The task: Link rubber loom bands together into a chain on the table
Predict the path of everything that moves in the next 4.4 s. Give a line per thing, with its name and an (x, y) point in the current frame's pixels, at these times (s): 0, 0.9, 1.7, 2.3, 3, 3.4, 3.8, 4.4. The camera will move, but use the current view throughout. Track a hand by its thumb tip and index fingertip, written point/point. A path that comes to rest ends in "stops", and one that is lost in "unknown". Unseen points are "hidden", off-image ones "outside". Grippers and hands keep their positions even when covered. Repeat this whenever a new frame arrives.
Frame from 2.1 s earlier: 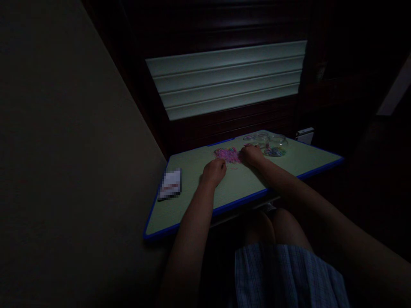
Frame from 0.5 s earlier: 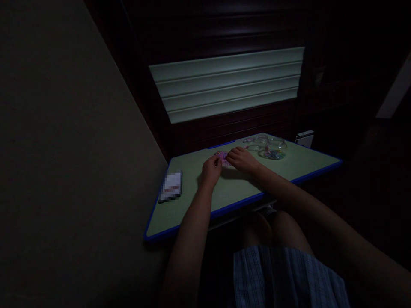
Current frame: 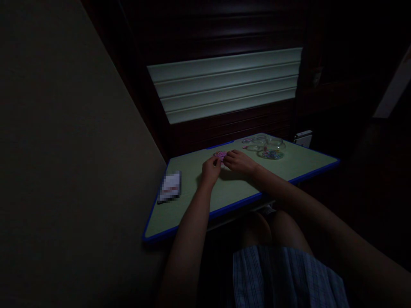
right hand: (227, 166)/(224, 163) (231, 157)/(227, 153) (229, 160)/(228, 161) (228, 160)/(227, 159) (228, 165)/(223, 160) (227, 160)/(224, 155) (224, 163)/(224, 159) (227, 161)/(225, 161)

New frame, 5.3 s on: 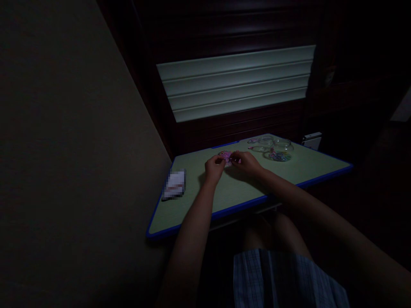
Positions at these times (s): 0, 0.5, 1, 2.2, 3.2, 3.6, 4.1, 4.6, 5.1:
left hand: (225, 161)/(226, 160) (226, 162)/(227, 160) (225, 163)/(227, 162) (225, 166)/(226, 167) stops
right hand: (232, 162)/(230, 160) (233, 161)/(230, 161) (235, 160)/(232, 158) (284, 138)/(281, 137) (249, 154)/(246, 152) (247, 158)/(248, 151) (245, 159)/(246, 155) (254, 157)/(252, 156) (255, 158)/(254, 157)

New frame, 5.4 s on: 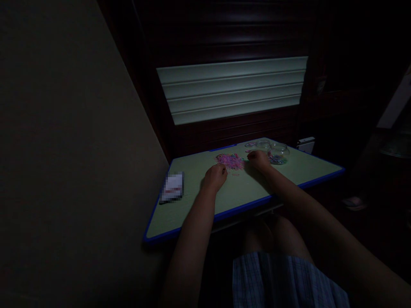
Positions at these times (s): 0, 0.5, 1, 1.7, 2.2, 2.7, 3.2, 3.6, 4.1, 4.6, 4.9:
rubber loom band chain: (227, 171) (232, 168) (233, 166) (231, 164) (234, 164) (234, 164) (232, 164) stops
left hand: (225, 171)/(226, 172) (230, 168)/(230, 167) (235, 168)/(235, 166) (226, 165)/(228, 163) (232, 167)/(233, 164) (231, 167)/(232, 167) (230, 166)/(232, 165) (230, 163)/(231, 163) (232, 164)/(232, 164) (228, 162)/(228, 163) (229, 165)/(230, 166)
right hand: (249, 158)/(246, 158) (238, 162)/(235, 160) (236, 166)/(233, 165) (236, 159)/(234, 159) (235, 158)/(234, 162) (235, 166)/(234, 166) (235, 164)/(234, 164) (235, 162)/(235, 162) (235, 165)/(234, 165) (234, 165)/(234, 166) (235, 163)/(231, 162)

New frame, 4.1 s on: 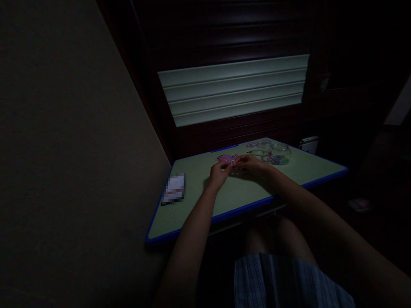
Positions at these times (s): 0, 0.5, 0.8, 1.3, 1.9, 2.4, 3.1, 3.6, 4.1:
left hand: (233, 164)/(233, 165) (229, 163)/(229, 164) (230, 166)/(231, 167) (230, 167)/(231, 167) (228, 168)/(230, 168) (226, 168)/(227, 169) stops
right hand: (236, 165)/(235, 166) (235, 166)/(235, 166) (235, 163)/(232, 163) (234, 168)/(234, 169) (233, 166)/(236, 167) (248, 153)/(247, 153) (280, 142)/(277, 143) (282, 144)/(281, 145) (273, 143)/(270, 141)

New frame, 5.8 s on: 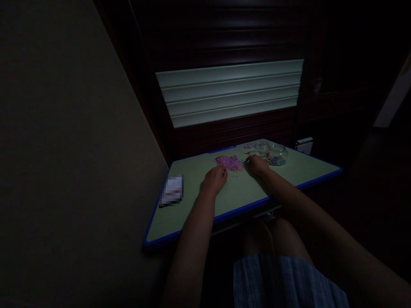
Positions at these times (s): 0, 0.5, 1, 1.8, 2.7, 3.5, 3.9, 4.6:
left hand: (226, 172)/(227, 173) (226, 173)/(227, 174) (226, 173)/(226, 175) (227, 171)/(227, 173) (226, 168)/(227, 168) stops
right hand: (248, 163)/(246, 161) (250, 161)/(247, 161) (248, 161)/(245, 158) (237, 162)/(233, 160) (232, 166)/(229, 165) (229, 162)/(230, 171) (230, 164)/(231, 170) (234, 159)/(234, 159)

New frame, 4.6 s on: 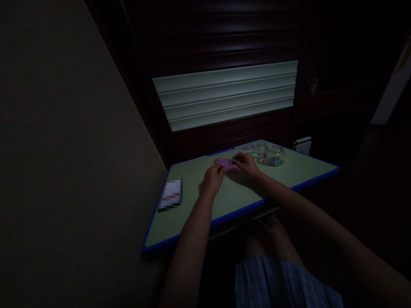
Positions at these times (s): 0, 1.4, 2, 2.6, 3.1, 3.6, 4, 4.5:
right hand: (232, 161)/(233, 161) (229, 168)/(228, 166) (227, 170)/(226, 169) (227, 170)/(228, 171) (233, 167)/(232, 167) (254, 150)/(252, 150) (268, 145)/(266, 145) (274, 147)/(271, 147)

